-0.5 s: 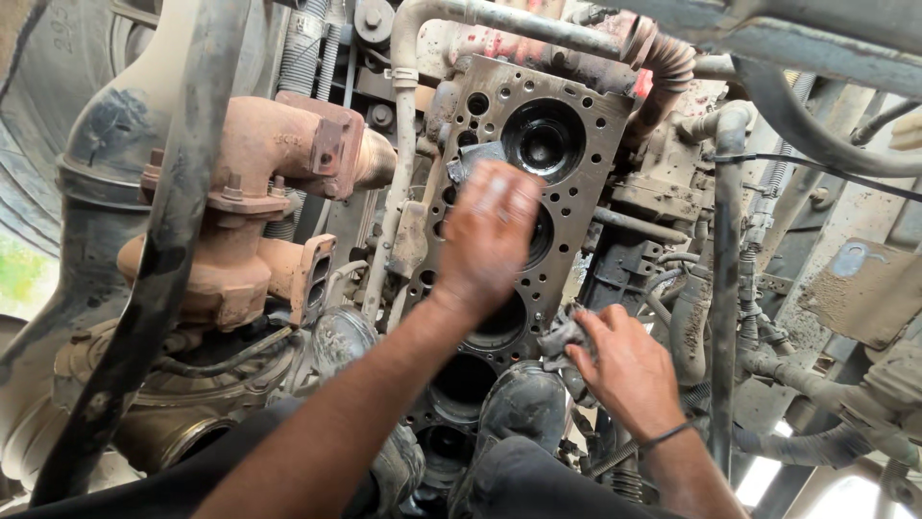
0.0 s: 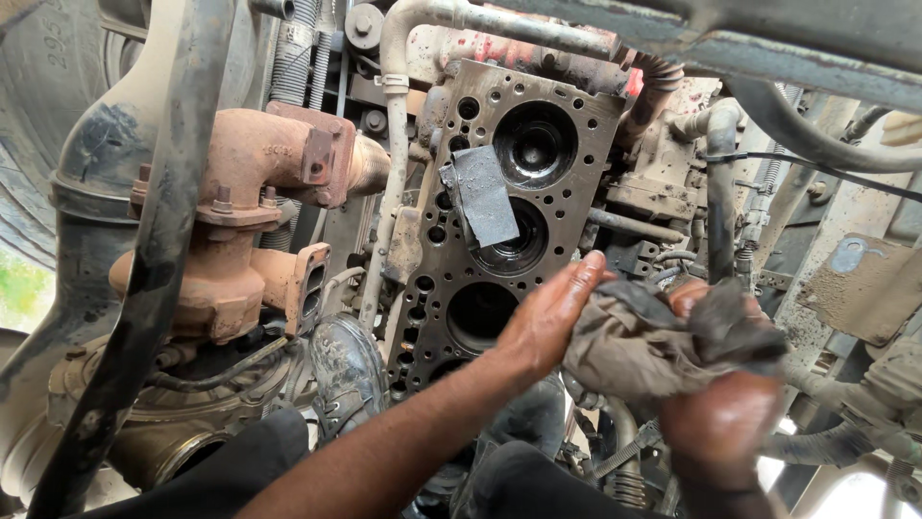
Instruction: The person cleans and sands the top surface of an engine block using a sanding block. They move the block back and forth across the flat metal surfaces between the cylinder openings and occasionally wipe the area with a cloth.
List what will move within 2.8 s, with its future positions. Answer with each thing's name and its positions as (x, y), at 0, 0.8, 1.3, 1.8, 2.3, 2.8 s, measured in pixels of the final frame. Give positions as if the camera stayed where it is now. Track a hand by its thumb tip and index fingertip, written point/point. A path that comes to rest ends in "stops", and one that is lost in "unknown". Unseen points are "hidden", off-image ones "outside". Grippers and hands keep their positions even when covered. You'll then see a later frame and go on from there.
dirty grey cloth: (660, 340) (525, 285) (536, 266) (533, 333) (528, 338) (519, 317)
left hand: (587, 255)/(608, 278) (537, 217)/(525, 218) (467, 245)/(477, 207) stops
right hand: (705, 321)/(677, 314) (540, 305)/(533, 278) (552, 291)/(541, 261) (553, 327)/(546, 308) (546, 369)/(535, 346) (535, 330)/(532, 302)

